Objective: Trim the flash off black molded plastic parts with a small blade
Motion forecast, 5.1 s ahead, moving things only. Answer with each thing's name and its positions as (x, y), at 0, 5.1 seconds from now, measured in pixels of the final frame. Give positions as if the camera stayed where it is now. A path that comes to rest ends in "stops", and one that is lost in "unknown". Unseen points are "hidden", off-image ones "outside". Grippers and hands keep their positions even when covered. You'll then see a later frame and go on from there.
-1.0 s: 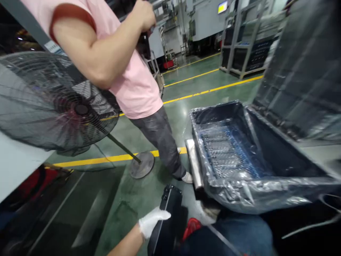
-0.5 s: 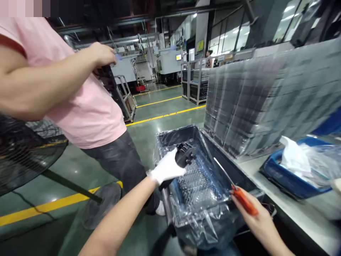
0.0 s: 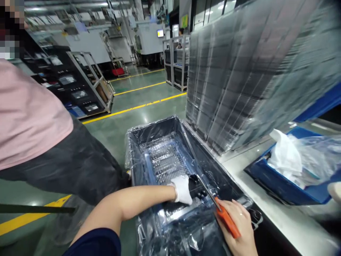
orange-handled screwdriver: (221, 210) outside

